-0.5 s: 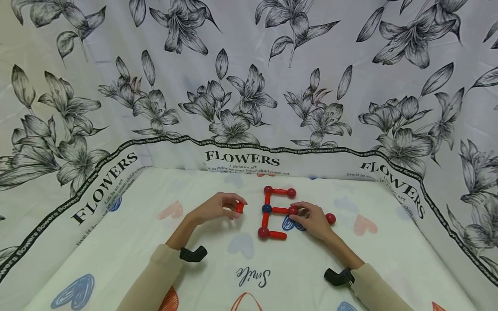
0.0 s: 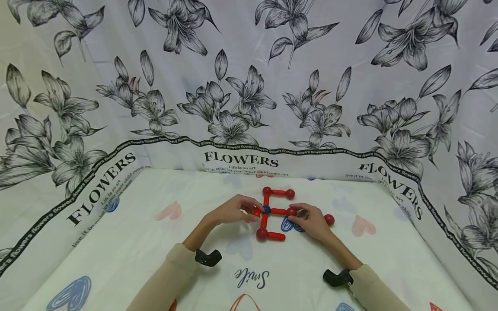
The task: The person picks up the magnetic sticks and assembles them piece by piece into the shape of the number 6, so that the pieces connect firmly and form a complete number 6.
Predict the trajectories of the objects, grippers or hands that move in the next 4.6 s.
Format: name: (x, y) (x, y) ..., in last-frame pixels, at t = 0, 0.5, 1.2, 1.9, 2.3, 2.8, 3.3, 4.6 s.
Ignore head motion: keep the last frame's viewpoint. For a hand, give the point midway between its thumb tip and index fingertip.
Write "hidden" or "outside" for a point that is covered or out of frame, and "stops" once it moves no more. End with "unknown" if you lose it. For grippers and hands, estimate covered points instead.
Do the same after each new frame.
red magnetic stick: (257, 212) (278, 216) (288, 223) stops
red magnetic ball: (329, 220) (329, 220) (329, 220) (329, 220) (329, 220) (329, 220) hidden (318, 221)
left hand: (255, 216) (277, 221) (288, 229) (283, 228) (272, 235) stops
right hand: (285, 213) (287, 213) (290, 210) (288, 212) (284, 215) (284, 214) (293, 208) (310, 223)

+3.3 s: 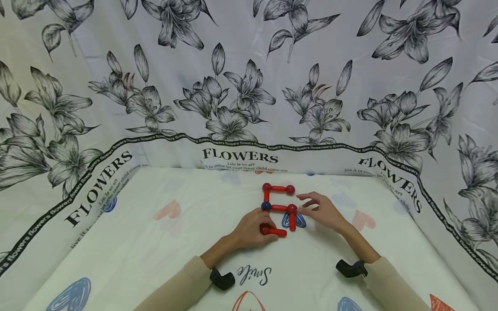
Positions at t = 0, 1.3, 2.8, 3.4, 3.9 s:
red magnetic ball: hidden (319, 217) (293, 231) stops
right hand: (294, 205) (311, 219) (286, 233) (288, 224) (284, 220)

